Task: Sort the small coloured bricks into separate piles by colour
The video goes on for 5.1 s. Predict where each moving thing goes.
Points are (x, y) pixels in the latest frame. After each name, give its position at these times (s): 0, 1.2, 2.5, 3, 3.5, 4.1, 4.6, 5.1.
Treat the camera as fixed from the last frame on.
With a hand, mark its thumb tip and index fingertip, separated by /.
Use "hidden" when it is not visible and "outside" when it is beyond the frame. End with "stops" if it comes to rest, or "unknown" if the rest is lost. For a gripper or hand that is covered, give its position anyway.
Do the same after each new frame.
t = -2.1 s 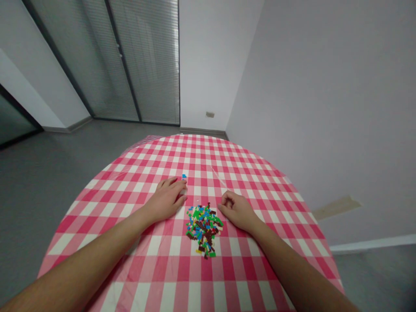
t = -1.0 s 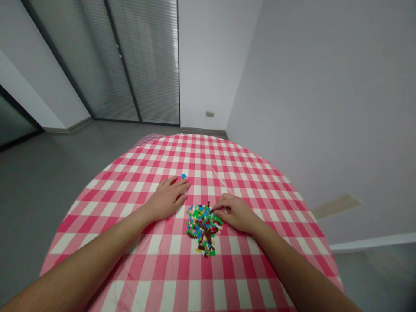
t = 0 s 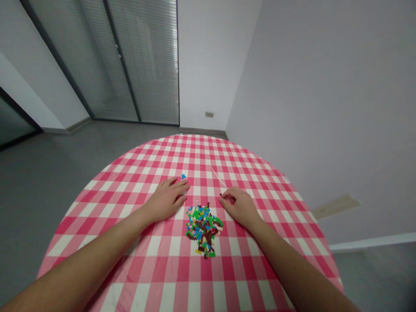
small brown brick: (221, 195) (217, 186) (215, 179) stops
right hand: (221, 198)/(221, 200) (226, 195)/(218, 189) (217, 182)/(214, 178) (222, 220)/(215, 223) (218, 223)/(214, 226) (213, 239)/(208, 240) (214, 233)/(208, 233) (210, 237)/(208, 238)

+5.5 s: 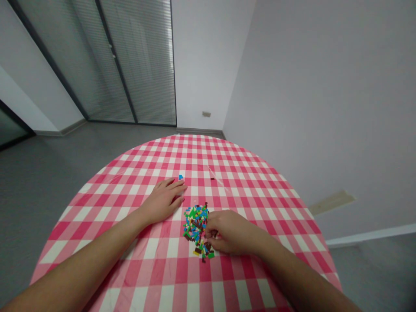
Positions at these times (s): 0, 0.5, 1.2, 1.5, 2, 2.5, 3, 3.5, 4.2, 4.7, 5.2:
small brown brick: hidden hidden (219, 190) (219, 188) (219, 190) (216, 186) (214, 182) stops
right hand: (213, 240)/(210, 243) (210, 233)/(207, 232) (221, 192)/(219, 192) (225, 189)/(219, 189) (225, 193)/(219, 192) (222, 191)/(215, 185) (218, 192)/(213, 183) (218, 192)/(213, 182) (218, 193)/(213, 183) (216, 193)/(212, 189) (201, 215)/(202, 222)

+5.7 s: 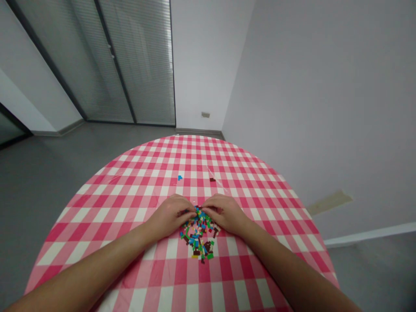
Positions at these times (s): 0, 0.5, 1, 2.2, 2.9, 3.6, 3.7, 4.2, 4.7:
small brown brick: (201, 208) (217, 187) (214, 186) (212, 182) stops
left hand: (197, 213)/(197, 216) (194, 210)/(195, 213) (194, 211)/(195, 213) (191, 203)/(193, 200) (195, 207)/(193, 201) (189, 206)/(194, 203) (189, 209)/(194, 209) (186, 218)/(194, 222) (189, 215)/(194, 222)
right hand: (204, 209)/(200, 210) (220, 188)/(216, 188) (220, 190)/(215, 189) (213, 195)/(210, 192) (198, 210)/(197, 209) (201, 216)/(199, 218) (202, 217)/(199, 219) (205, 225)/(200, 228) (204, 214)/(199, 216)

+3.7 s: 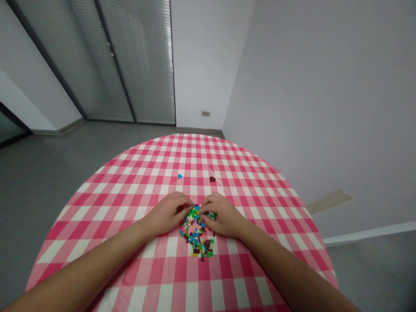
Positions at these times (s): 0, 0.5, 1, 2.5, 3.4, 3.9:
small green brick: hidden hidden hidden (186, 202) (177, 196) (177, 195)
left hand: (189, 208)/(194, 208) (185, 217)/(193, 220) (189, 214)/(194, 221) (183, 200)/(184, 203) (176, 190)/(177, 192) (190, 214)/(193, 218)
right hand: (202, 216)/(199, 217) (205, 223)/(200, 226) (204, 213)/(199, 215) (205, 208)/(201, 209) (199, 222)/(197, 222) (198, 227)/(196, 226)

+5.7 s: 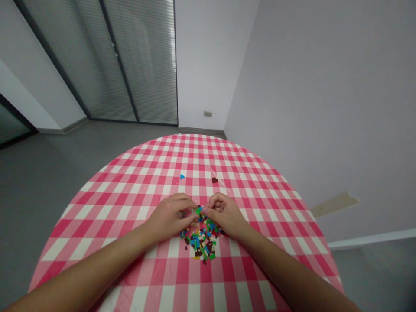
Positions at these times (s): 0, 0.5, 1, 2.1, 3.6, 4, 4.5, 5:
small green brick: (199, 211) (174, 197) (173, 198) (175, 200) stops
small blue brick: hidden hidden hidden hidden hidden (202, 208) (200, 212) (175, 182)
left hand: (197, 214)/(197, 212) (177, 196)/(171, 200) (181, 198)/(178, 195) (176, 199)/(183, 201) (204, 249)/(204, 252) (198, 213)/(201, 213) (198, 213)/(201, 213) (175, 184)/(174, 185)
right hand: (202, 210)/(210, 208) (206, 205)/(214, 205) (207, 203)/(215, 203) (211, 200)/(217, 202) (203, 217)/(200, 216) (204, 210)/(204, 211) (201, 212)/(210, 210) (209, 202)/(216, 204)

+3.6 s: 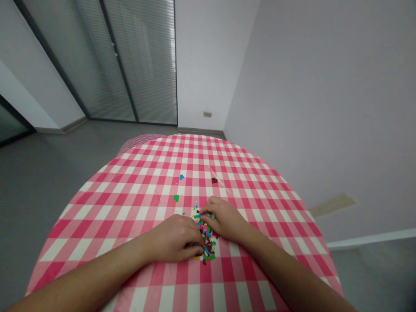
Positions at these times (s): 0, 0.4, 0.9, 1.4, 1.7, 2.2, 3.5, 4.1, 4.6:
small blue brick: hidden (202, 209) (200, 213) (174, 182) (171, 184) (173, 183) (180, 179) stops
left hand: (203, 250)/(203, 253) (197, 214)/(200, 214) (197, 213)/(200, 213) (174, 184)/(174, 185) (170, 183)/(169, 183) (173, 184)/(172, 186) (174, 188)/(181, 184) (172, 185)/(180, 185) (176, 195)/(183, 195)
right hand: (203, 217)/(200, 216) (204, 210)/(203, 211) (200, 213)/(209, 211) (208, 203)/(215, 204) (208, 205)/(214, 206) (207, 205)/(214, 206) (207, 205)/(213, 206) (218, 222)/(219, 223) (224, 223)/(220, 224)

